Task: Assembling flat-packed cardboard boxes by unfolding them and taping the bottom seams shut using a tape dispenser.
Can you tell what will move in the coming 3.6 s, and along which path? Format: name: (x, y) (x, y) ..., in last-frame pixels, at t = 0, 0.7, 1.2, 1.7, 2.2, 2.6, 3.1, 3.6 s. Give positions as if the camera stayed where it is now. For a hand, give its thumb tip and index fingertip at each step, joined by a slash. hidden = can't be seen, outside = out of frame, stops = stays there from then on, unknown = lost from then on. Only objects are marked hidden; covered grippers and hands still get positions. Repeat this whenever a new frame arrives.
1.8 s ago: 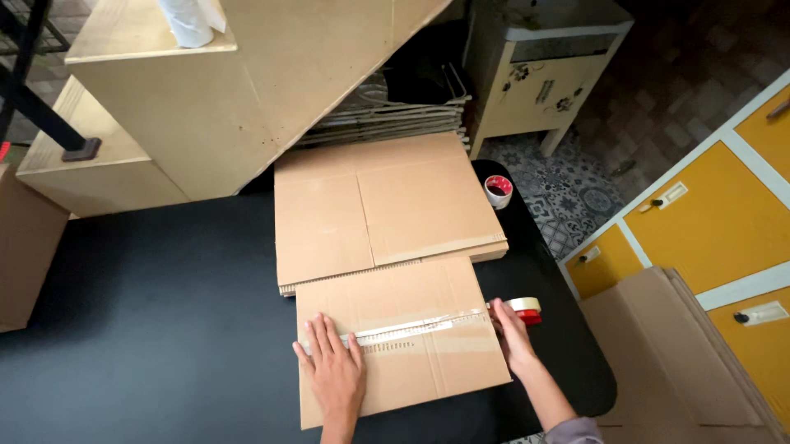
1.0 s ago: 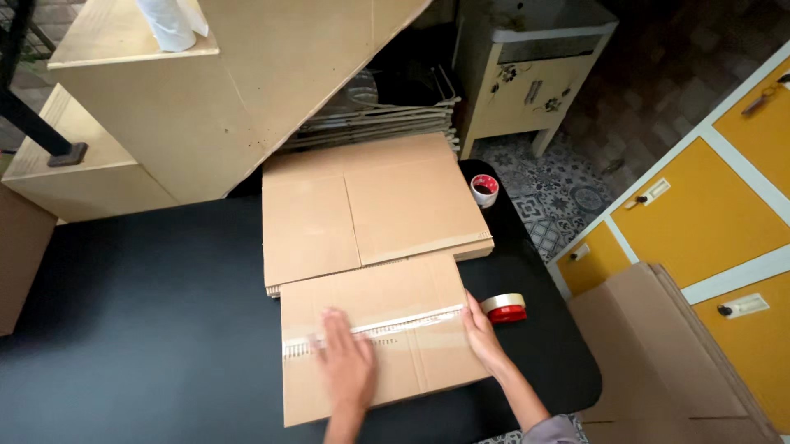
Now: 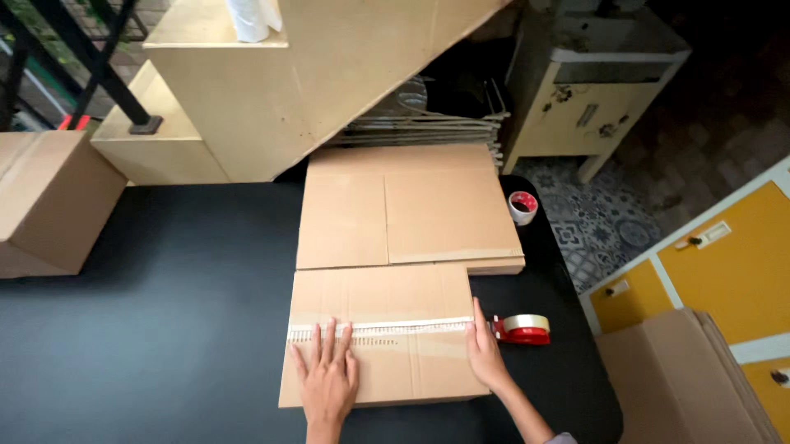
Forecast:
taped cardboard box with torn strip: (384, 333) (360, 352) (269, 387) (113, 402) outside outside outside outside
left hand: (347, 356)/(348, 328) (335, 368)/(306, 349) (307, 395)/(281, 377) (263, 430)/(224, 400) outside outside outside outside
right hand: (471, 325)/(474, 304) (447, 345)/(441, 313) (377, 367)/(354, 342) (247, 369)/(233, 343) (91, 430)/(100, 400) (39, 437)/(30, 418) outside outside

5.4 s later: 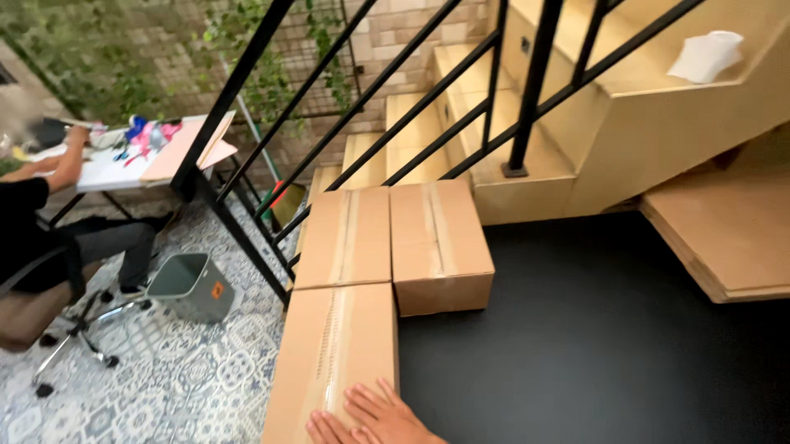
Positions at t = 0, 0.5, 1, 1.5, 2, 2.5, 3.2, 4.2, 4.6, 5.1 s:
taped cardboard box with torn strip: (336, 368) (350, 341) hidden hidden hidden hidden hidden hidden hidden hidden
flat-packed cardboard box with logo: (728, 228) (728, 228) (728, 228) (728, 228) (728, 228) (749, 254) outside outside outside outside
left hand: (342, 408)/(317, 388) (478, 352)/(451, 334) (588, 346)/(570, 318) (644, 349)/(633, 321) (636, 326)/(626, 308) (673, 322)/(667, 303) (702, 309)/(701, 310) (732, 279)/(711, 277) outside/(780, 247) (787, 267)/(758, 276)
right hand: (360, 426)/(348, 403) (471, 389)/(463, 369) (617, 336)/(594, 313) (687, 350)/(660, 325) (721, 335)/(690, 306) (753, 336)/(720, 308) outside/(780, 359) (774, 320)/(777, 308) outside outside

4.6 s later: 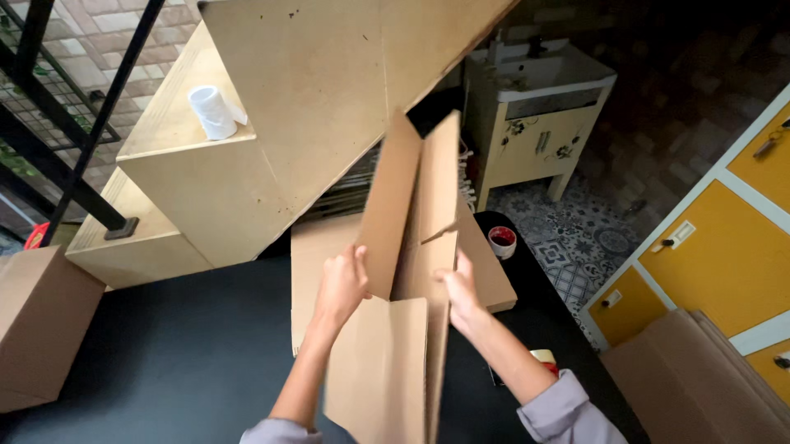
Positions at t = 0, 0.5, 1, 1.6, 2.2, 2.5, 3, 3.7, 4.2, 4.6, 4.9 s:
flat-packed cardboard box with logo: (401, 290) (393, 296) (381, 298) (390, 318) (399, 334) (389, 348) (394, 344) (400, 347) (395, 339) (386, 340) (381, 347)
left hand: (362, 255)/(365, 260) (298, 291)/(300, 298) (260, 342)/(246, 327) (327, 312)/(300, 284) (328, 359)/(306, 322) (318, 383)/(287, 350) (318, 400)/(286, 369) outside (365, 441)/(330, 417) outside/(416, 416) outside/(419, 419)
right hand: (433, 276)/(443, 255) (464, 257)/(474, 215) (464, 227)/(474, 189) (437, 257)/(435, 213) (467, 264)/(474, 234) (449, 260)/(465, 235) (467, 315)/(452, 288) (502, 322)/(498, 303) (473, 412)/(469, 376) (466, 402)/(457, 371) (437, 303)/(433, 270)

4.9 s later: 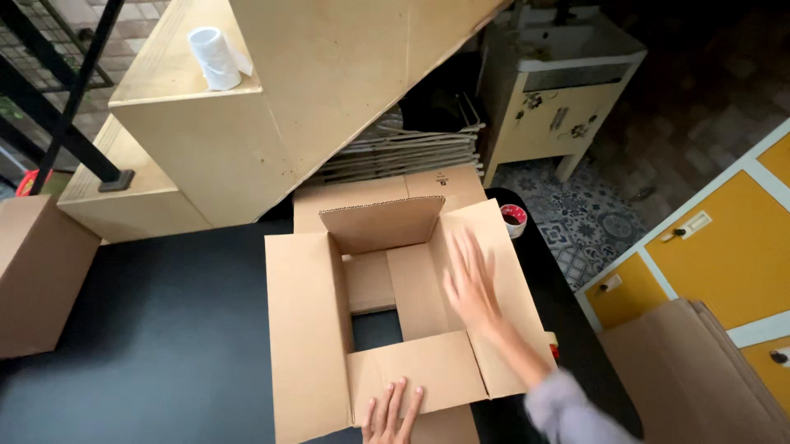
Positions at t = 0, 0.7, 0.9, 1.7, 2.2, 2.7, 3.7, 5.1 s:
flat-packed cardboard box with logo: (397, 318) (400, 317) (400, 315) (402, 315) (409, 315) (404, 316) (400, 316) (371, 358)
left hand: (402, 414)/(425, 389) (409, 414)/(425, 389) (424, 413)/(421, 382) (315, 380)/(268, 375) (388, 349)/(384, 322) (388, 346)/(381, 319) (379, 348)/(378, 323) (372, 334)/(358, 301)
right hand: (449, 275)/(449, 241) (452, 307)/(431, 278) (442, 305)/(429, 278) (438, 304)/(435, 276) (433, 304)/(438, 275) (478, 295)/(498, 281) (423, 332)/(466, 280) (361, 438)/outside

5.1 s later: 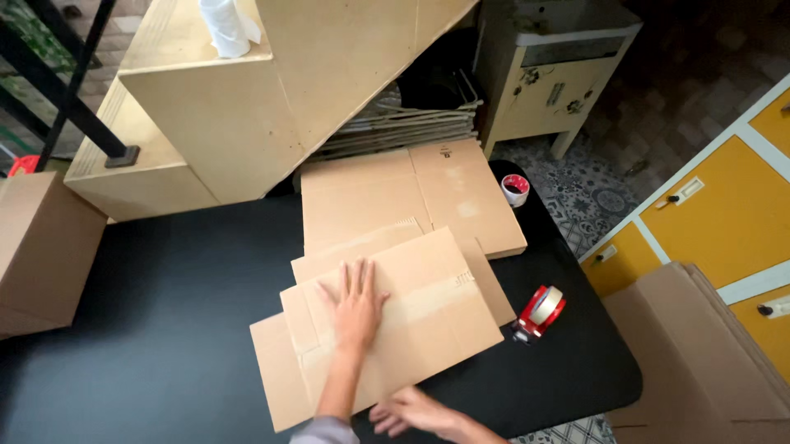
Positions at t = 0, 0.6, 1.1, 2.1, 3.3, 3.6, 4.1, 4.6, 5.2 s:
flat-packed cardboard box with logo: (388, 321) (386, 331) (390, 331) (425, 334) (422, 338) (421, 338) (423, 336) (416, 337) (423, 339)
red tape dispenser: (539, 313) (539, 313) (539, 313) (539, 313) (539, 313) (539, 313) (539, 313) (539, 313) (566, 298)
left hand: (388, 299)/(373, 268) (404, 330)/(400, 301) (344, 343)/(328, 322) (368, 339)/(352, 320) (452, 341)/(436, 312) (452, 345)/(438, 316) (450, 346)/(438, 315) (451, 348)/(438, 317) (458, 348)/(446, 318)
right hand: (381, 396)/(373, 410) (464, 329)/(474, 296) (470, 343)/(483, 308) (493, 328)/(501, 301) (461, 337)/(461, 307) (462, 337)/(463, 306) (461, 336)/(462, 305) (546, 308)/(558, 280) (566, 307)/(571, 300)

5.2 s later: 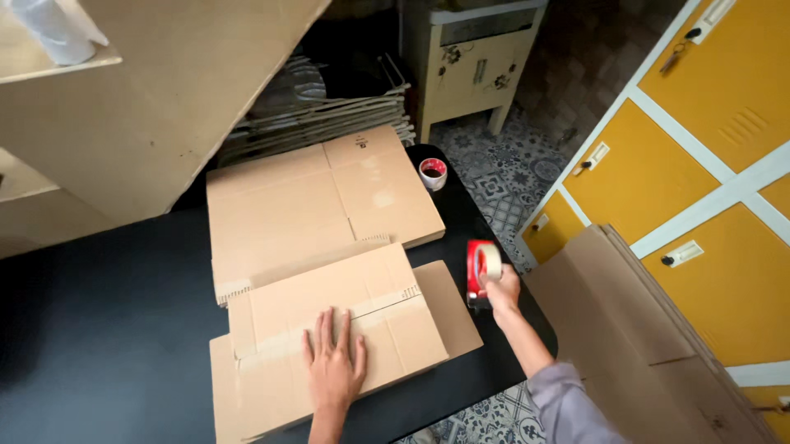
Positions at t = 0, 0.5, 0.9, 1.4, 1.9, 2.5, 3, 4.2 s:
red tape dispenser: (483, 271) (363, 304) (355, 313) (358, 321) (295, 317) (308, 308) (262, 341) (240, 354)
left hand: (361, 341)/(346, 312) (307, 358)/(289, 340) (295, 344)/(304, 352) (308, 339)/(307, 343) (276, 338)/(278, 339) (262, 343)/(263, 342) (223, 363)/(226, 364) (233, 367)/(231, 367)
right hand: (481, 281)/(487, 273) (349, 302)/(374, 287) (396, 323)/(411, 297) (378, 313)/(385, 289) (317, 315)/(326, 262) (321, 300)/(326, 275) (279, 345)/(264, 319) (264, 355)/(239, 330)

